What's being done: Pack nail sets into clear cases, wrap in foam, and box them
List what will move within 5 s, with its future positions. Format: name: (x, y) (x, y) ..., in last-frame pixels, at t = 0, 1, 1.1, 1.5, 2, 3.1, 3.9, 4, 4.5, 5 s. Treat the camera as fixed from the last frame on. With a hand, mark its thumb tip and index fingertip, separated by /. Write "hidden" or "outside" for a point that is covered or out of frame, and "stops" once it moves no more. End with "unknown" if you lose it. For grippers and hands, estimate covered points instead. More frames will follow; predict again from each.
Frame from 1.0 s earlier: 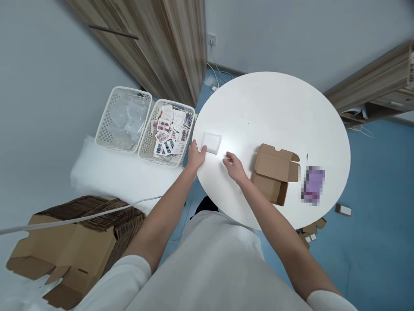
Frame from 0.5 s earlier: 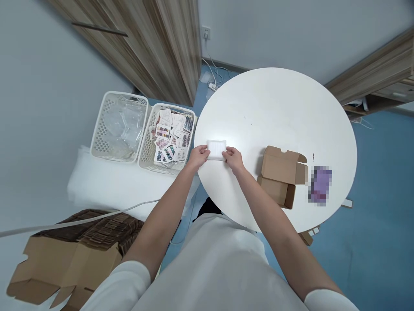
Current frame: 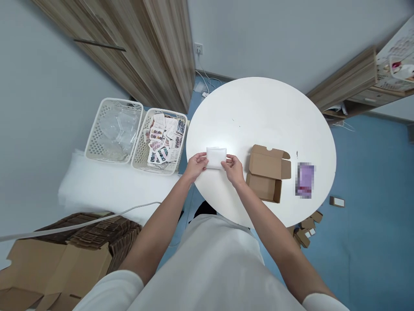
white foam-wrapped case: (216, 158) (268, 187) (267, 187) (265, 187) (264, 189) (270, 188) (270, 188) (270, 188) (270, 188) hidden
brown cardboard mailer box: (266, 176) (266, 176) (266, 176) (266, 176) (266, 176) (262, 171) (262, 169) (261, 169) (261, 178) (260, 179)
left hand: (209, 160)/(207, 154) (260, 191)/(257, 180) (261, 194)/(258, 182) (259, 195)/(259, 183) (253, 197)/(257, 185) (238, 152)/(246, 157) (238, 151)/(249, 155) (237, 152)/(249, 155) (246, 165)/(248, 166) (249, 182)/(241, 173)
right hand: (223, 161)/(226, 156) (268, 190)/(269, 187) (267, 190)/(267, 187) (264, 189)/(263, 185) (260, 192)/(258, 188) (288, 176)/(283, 164) (282, 174)/(279, 161) (283, 175)/(280, 162) (288, 183)/(281, 173) (284, 190)/(279, 181)

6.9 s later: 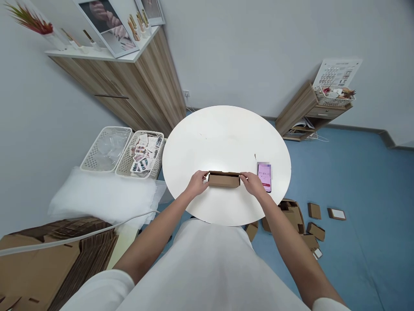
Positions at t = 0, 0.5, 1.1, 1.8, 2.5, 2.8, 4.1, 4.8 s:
brown cardboard mailer box: (224, 180) (224, 180) (223, 182) (223, 181) (223, 179) (222, 180) (227, 192) (223, 194)
left hand: (209, 183)/(211, 177) (209, 186)/(212, 172) (208, 184)/(211, 174) (209, 182)/(211, 176) (209, 176)/(207, 173) (210, 180)/(209, 175) (220, 202)/(214, 187) (211, 199)/(210, 188)
right hand: (241, 176)/(237, 177) (240, 176)/(237, 173) (241, 180)/(237, 176) (241, 183)/(237, 177) (240, 176)/(238, 174) (238, 180)/(237, 176) (242, 192)/(240, 189) (232, 206)/(236, 197)

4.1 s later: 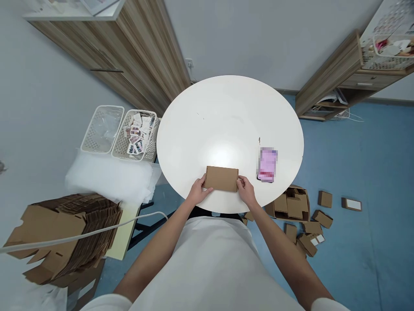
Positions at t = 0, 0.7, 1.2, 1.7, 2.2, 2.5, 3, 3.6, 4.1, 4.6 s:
brown cardboard mailer box: (222, 179) (217, 181) (217, 186) (251, 190) (333, 231) (352, 231) hidden hidden hidden hidden
left hand: (212, 189)/(208, 173) (204, 185)/(205, 174) (203, 184)/(206, 176) (234, 186)/(234, 174) (323, 220)/(325, 208) (332, 226)/(339, 212) (262, 207)/(263, 194) (219, 189)/(219, 182) (233, 184)/(232, 177) (226, 181)/(223, 175)
right hand: (238, 181)/(237, 176) (226, 195)/(231, 185) (229, 193)/(235, 184) (264, 205)/(271, 193) (339, 247)/(348, 247) (351, 255)/(363, 256) (298, 229)/(300, 222) (256, 187)/(262, 177) (258, 176)/(262, 167) (252, 179)/(251, 171)

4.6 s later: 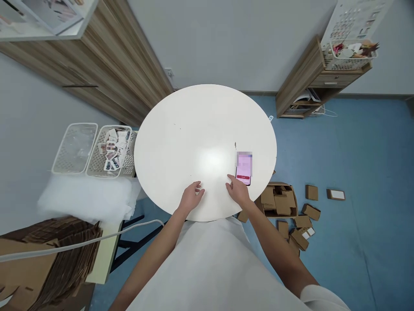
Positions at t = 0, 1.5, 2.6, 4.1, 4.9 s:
card of pink press-on nails: hidden (100, 156) (104, 156) (143, 175) (139, 172)
left hand: (203, 190)/(201, 183) (93, 164)/(98, 159) (97, 160)/(104, 157) (139, 181)/(145, 179) (132, 176)/(138, 175)
right hand: (228, 185)/(228, 176) (107, 165)/(106, 154) (108, 160)/(114, 152) (148, 179)/(157, 178) (146, 168)/(151, 164)

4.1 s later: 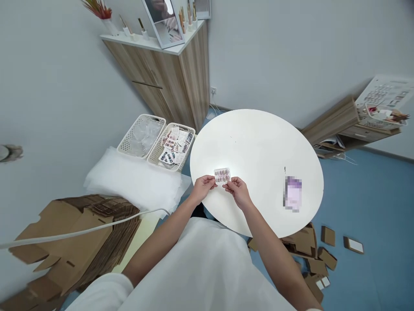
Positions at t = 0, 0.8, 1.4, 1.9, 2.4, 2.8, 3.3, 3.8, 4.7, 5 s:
card of pink press-on nails: (222, 176) (216, 173) (210, 168) (209, 163) (208, 163) (205, 159) stops
left hand: (216, 181)/(215, 181) (209, 175)/(209, 175) (205, 172)/(204, 175) (202, 167)/(203, 165) (203, 168)/(202, 160) (202, 165)/(202, 156) (201, 163)/(202, 154) (199, 165)/(200, 156) (198, 163)/(199, 156) (193, 166)/(194, 159)
right hand: (229, 182)/(231, 182) (224, 171)/(223, 168) (217, 167)/(218, 163) (216, 159)/(215, 162) (214, 161)/(213, 161) (210, 165)/(210, 156) (209, 165)/(210, 158) (209, 167)/(212, 158) (208, 166)/(212, 158) (210, 170)/(214, 163)

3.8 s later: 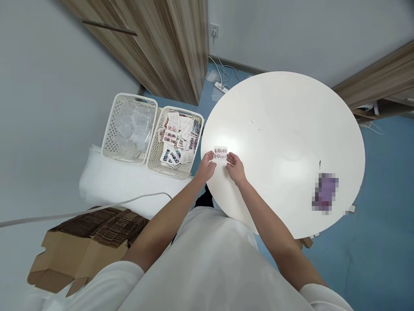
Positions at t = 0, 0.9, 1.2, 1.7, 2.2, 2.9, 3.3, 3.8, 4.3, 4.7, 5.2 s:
clear plastic case: hidden hidden hidden hidden hidden (125, 140) (126, 140) (156, 160) (253, 220) (288, 230) (287, 217)
left hand: (214, 165)/(213, 151) (212, 162)/(212, 151) (207, 168)/(207, 158) (163, 185)/(160, 179) (116, 156)/(115, 150) (107, 131)/(115, 129) unknown
right hand: (227, 167)/(229, 153) (226, 167)/(229, 153) (230, 173)/(233, 160) (208, 179)/(204, 173) (156, 160)/(151, 151) (126, 140)/(121, 122) (128, 136)/(130, 121) (162, 161)/(167, 153) (265, 225)/(255, 207) (302, 231)/(292, 215) (299, 228)/(297, 214)

